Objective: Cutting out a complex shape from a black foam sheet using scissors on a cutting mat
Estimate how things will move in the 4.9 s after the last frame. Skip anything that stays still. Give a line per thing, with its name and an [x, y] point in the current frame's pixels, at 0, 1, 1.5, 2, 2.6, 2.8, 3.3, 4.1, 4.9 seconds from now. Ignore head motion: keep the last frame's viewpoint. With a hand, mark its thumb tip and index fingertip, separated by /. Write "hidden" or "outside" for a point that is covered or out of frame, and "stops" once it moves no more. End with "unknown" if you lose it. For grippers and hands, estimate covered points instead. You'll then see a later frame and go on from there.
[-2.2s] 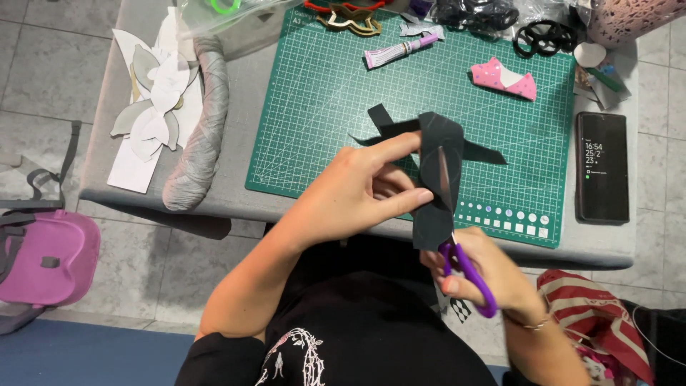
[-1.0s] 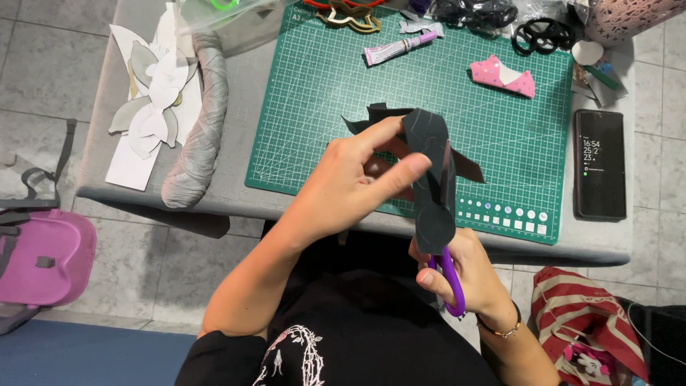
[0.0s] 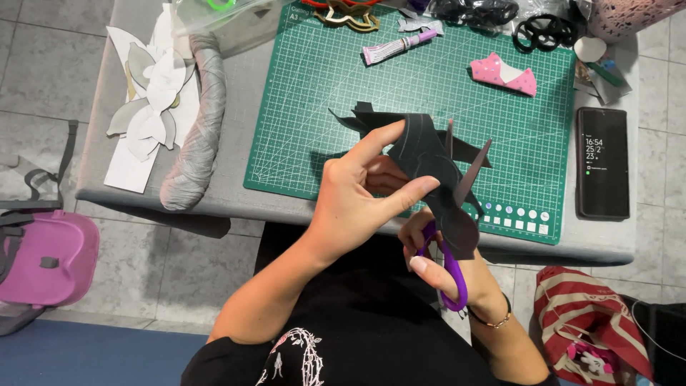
black foam sheet: [424, 152] [426, 150] [428, 149] [435, 145] [437, 147] [440, 147] [444, 153] [449, 158] [453, 159]
left hand: [432, 187]/[412, 126] [431, 193]/[412, 130] [427, 195]/[418, 126] [429, 190]/[428, 122] [428, 194]/[435, 129] [428, 192]/[437, 126] [424, 201]/[443, 130] [426, 204]/[461, 141] [422, 205]/[468, 142]
right hand: [409, 259]/[421, 250] [414, 258]/[427, 253] [418, 265]/[426, 277] [421, 264]/[417, 259] [423, 265]/[440, 269] [424, 264]/[446, 267] [426, 274]/[451, 270] [433, 275]/[456, 274] [436, 271]/[460, 268]

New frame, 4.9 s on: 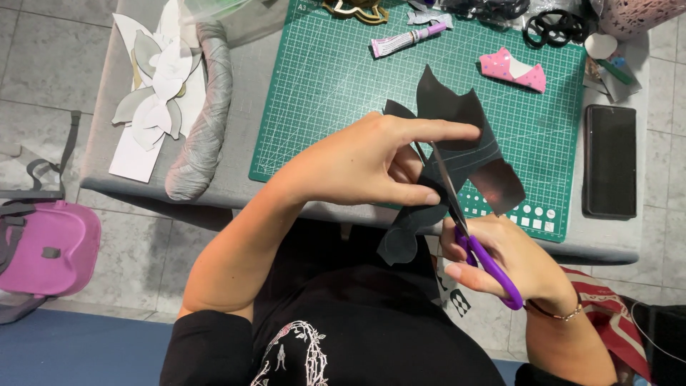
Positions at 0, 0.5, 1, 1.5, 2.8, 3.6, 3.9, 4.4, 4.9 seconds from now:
purple-handled scissors: [461, 223] [460, 221] [449, 213] [446, 215] [446, 214] [450, 213] [449, 212] [436, 195] [450, 130]
black foam sheet: [463, 153] [465, 155] [442, 158] [441, 167] [443, 162] [445, 158] [445, 161] [436, 157] [420, 170]
left hand: [431, 199]/[479, 136] [434, 200]/[476, 133] [433, 174]/[429, 171] [434, 181]/[429, 182] [442, 198]/[440, 192] [423, 175]/[428, 174] [424, 173]/[426, 175] [403, 157]/[407, 162] [405, 185]/[401, 150]
right hand: [443, 266]/[466, 263] [442, 265]/[467, 262] [421, 259]/[438, 262] [407, 267]/[402, 247] [409, 252]/[417, 252] [428, 259]/[441, 250] [426, 255]/[445, 257] [411, 233]/[433, 237] [417, 167]/[422, 162]

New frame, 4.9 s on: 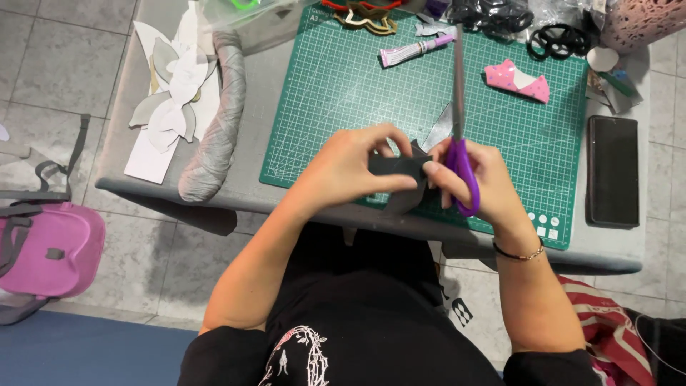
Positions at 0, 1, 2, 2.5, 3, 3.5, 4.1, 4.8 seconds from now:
purple-handled scissors: [458, 134] [539, 187] [505, 128] [440, 217] [445, 207] [449, 211] [452, 214] [456, 211]
black foam sheet: [429, 172] [457, 189] [449, 165] stops
black bow-shaped foam cutout: [394, 167] [404, 118] [415, 129] [424, 132] [436, 126] [441, 127] [447, 130] [436, 149]
left hand: [413, 186]/[410, 153] [403, 138]/[402, 140] [417, 154]/[417, 157] [430, 158]/[414, 169] [434, 169]/[435, 171] [437, 174]/[438, 176] [446, 178]/[447, 178] [451, 185]/[445, 193]
right hand: [425, 170]/[429, 165] [494, 215]/[509, 205] [439, 155]/[467, 151] [432, 271]/[429, 267] [422, 266]/[423, 243] [424, 270]/[426, 249] [423, 271]/[434, 255] [439, 270]/[420, 247]

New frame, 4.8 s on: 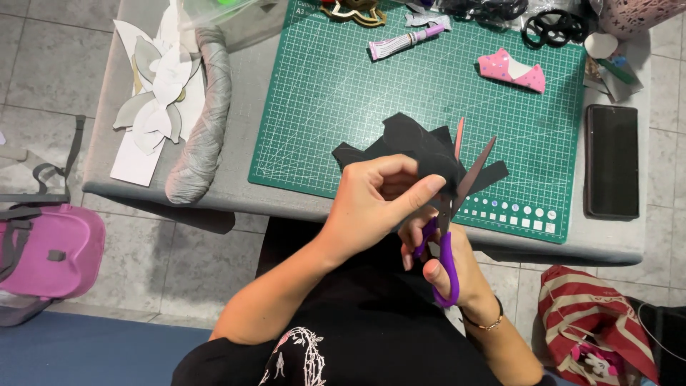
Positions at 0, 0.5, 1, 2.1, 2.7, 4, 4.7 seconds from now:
purple-handled scissors: [447, 212] [448, 214] [451, 217] [456, 220] stops
black bow-shaped foam cutout: [423, 150] [421, 149] [429, 144] [447, 148] [457, 149] [468, 166] [472, 180]
left hand: [439, 187]/[434, 195] [438, 189]/[433, 197] [435, 177]/[427, 160] [446, 187]/[431, 112] [449, 185]/[442, 107] [449, 198]/[461, 115] [449, 205]/[463, 117]
right hand: [429, 274]/[412, 248] [433, 278]/[414, 254] [426, 274]/[420, 256] [445, 276]/[433, 253] [440, 278]/[439, 262] [441, 278]/[445, 266] [446, 283]/[447, 261]

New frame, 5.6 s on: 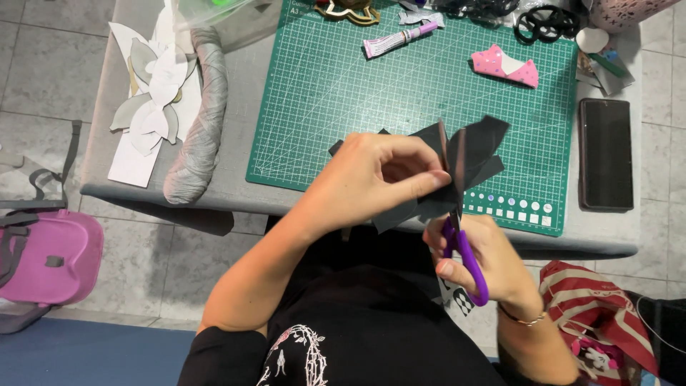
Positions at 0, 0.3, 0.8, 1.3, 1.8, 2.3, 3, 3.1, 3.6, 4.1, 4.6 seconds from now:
black bow-shaped foam cutout: [459, 169] [452, 171] [450, 172] [449, 181] [449, 183] [460, 190] [457, 190] [458, 194] [451, 194] [445, 197] [438, 202]
left hand: [446, 183]/[445, 186] [445, 182]/[441, 189] [447, 183]/[434, 196] [449, 175]/[437, 183] [453, 169]/[442, 175] [453, 174]/[444, 184] [451, 167]/[420, 188] [454, 171]/[426, 193] [452, 173]/[444, 184] [451, 177]/[450, 182] [453, 180]/[453, 188]
right hand: [436, 267]/[440, 254] [432, 261]/[422, 246] [420, 257]/[422, 250] [423, 258]/[421, 246] [419, 255]/[425, 248] [433, 262]/[424, 242] [428, 258]/[427, 247] [433, 261]/[427, 242] [432, 264]/[436, 252] [435, 262]/[423, 254] [440, 267]/[426, 257]

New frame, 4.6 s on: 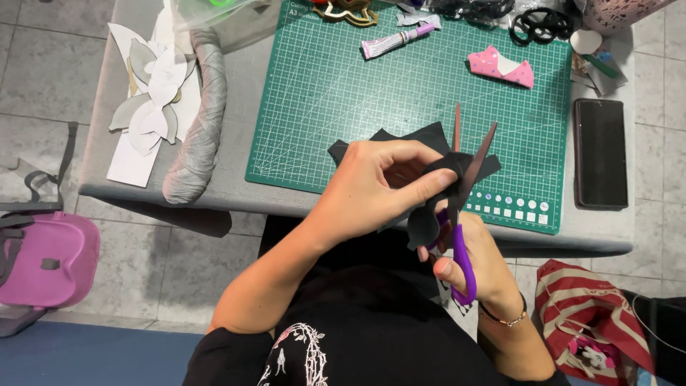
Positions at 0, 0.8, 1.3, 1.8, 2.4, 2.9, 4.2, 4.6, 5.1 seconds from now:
purple-handled scissors: [454, 208] [452, 210] [455, 210] [457, 210] [453, 194] [479, 157] [503, 221] [477, 199] [525, 208]
black foam sheet: [418, 148] [418, 148] [418, 148] [418, 148] [418, 148] [418, 148] [414, 177] [432, 184] [457, 157]
black bow-shaped foam cutout: [437, 199] [425, 195] [416, 202] [420, 202] [440, 200] [358, 186] [369, 77] stops
left hand: [452, 177]/[452, 185] [446, 183]/[445, 186] [441, 186]/[442, 186] [444, 177]/[444, 184] [450, 169]/[452, 171] [353, 159]/[353, 156] [362, 183]/[340, 154] [400, 199]/[406, 208] [457, 201]/[478, 176]
right hand: [440, 264]/[425, 255] [438, 266]/[430, 247] [437, 268]/[448, 255] [436, 267]/[452, 256] [416, 241]/[421, 237] [430, 177]/[458, 180] [463, 250]/[476, 241] [435, 222]/[454, 215] [466, 215]/[491, 220]

